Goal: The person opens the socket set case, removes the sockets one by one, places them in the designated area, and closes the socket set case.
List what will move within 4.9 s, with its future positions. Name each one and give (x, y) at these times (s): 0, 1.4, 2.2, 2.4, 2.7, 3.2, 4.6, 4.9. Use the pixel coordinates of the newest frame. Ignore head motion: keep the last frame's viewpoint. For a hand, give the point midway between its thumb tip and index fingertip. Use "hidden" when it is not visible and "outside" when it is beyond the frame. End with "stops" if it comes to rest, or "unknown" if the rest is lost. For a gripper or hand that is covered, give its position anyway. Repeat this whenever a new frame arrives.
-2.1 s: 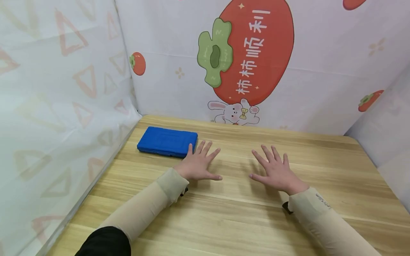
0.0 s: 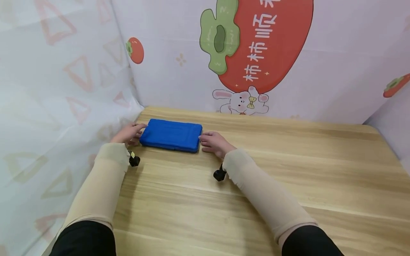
blue plastic socket set case: (171, 135) (205, 147) (222, 153) (226, 154) (228, 154) stops
left hand: (144, 125) (178, 144) (195, 151) (198, 152) (200, 149) (217, 150) (217, 152) (216, 154)
right hand: (200, 136) (236, 150) (256, 157) (259, 158) (265, 160) (255, 180) (235, 170) (235, 169)

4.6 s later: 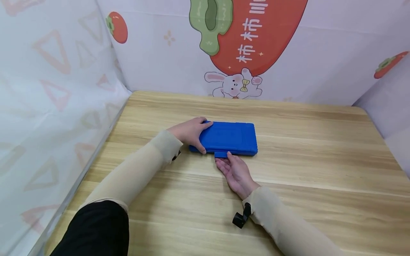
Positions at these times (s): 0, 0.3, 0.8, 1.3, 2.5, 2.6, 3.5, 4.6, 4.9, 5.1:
blue plastic socket set case: (224, 137) (224, 138) (225, 138) (225, 138) (220, 136) (219, 137) (218, 146) stops
small silver bit socket: hidden hidden hidden hidden (252, 111) (251, 111) (248, 122) (247, 127) stops
small silver bit socket: hidden hidden hidden hidden (245, 111) (245, 111) (242, 122) (240, 129) stops
left hand: (211, 137) (210, 139) (204, 139) (203, 134) (191, 102) (191, 102) (190, 121) (203, 155) (203, 159) (203, 160)
right hand: (229, 154) (229, 153) (237, 151) (250, 145) (247, 158) (248, 159) (247, 173) (246, 174) (247, 172) (249, 170)

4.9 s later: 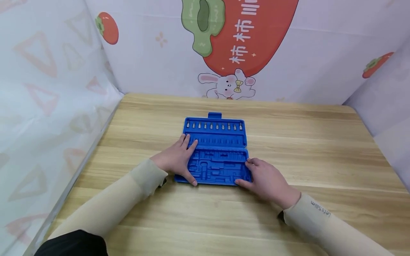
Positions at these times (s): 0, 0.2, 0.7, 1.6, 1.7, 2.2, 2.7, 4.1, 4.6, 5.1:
right hand: (243, 173) (245, 170) (246, 135) (242, 129) stops

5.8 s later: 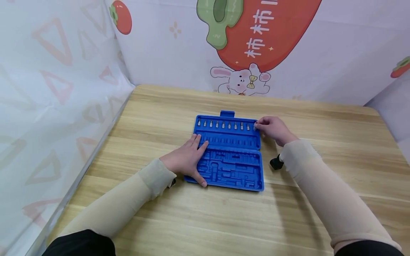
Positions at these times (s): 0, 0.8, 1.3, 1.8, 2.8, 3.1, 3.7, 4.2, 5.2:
small silver bit socket: (256, 127) (272, 132) (268, 132) (264, 131) stops
right hand: (256, 125) (272, 127) (268, 130) (266, 130) (265, 130) (266, 127) (254, 121) (249, 124) (248, 121)

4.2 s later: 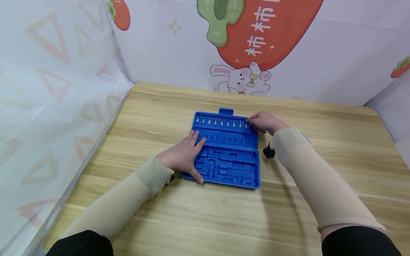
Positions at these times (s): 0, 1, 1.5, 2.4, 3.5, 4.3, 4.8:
small silver bit socket: (246, 125) (246, 125) (247, 124) (272, 125) (268, 130) stops
right hand: (249, 123) (248, 120) (248, 122) (272, 121) (270, 128) stops

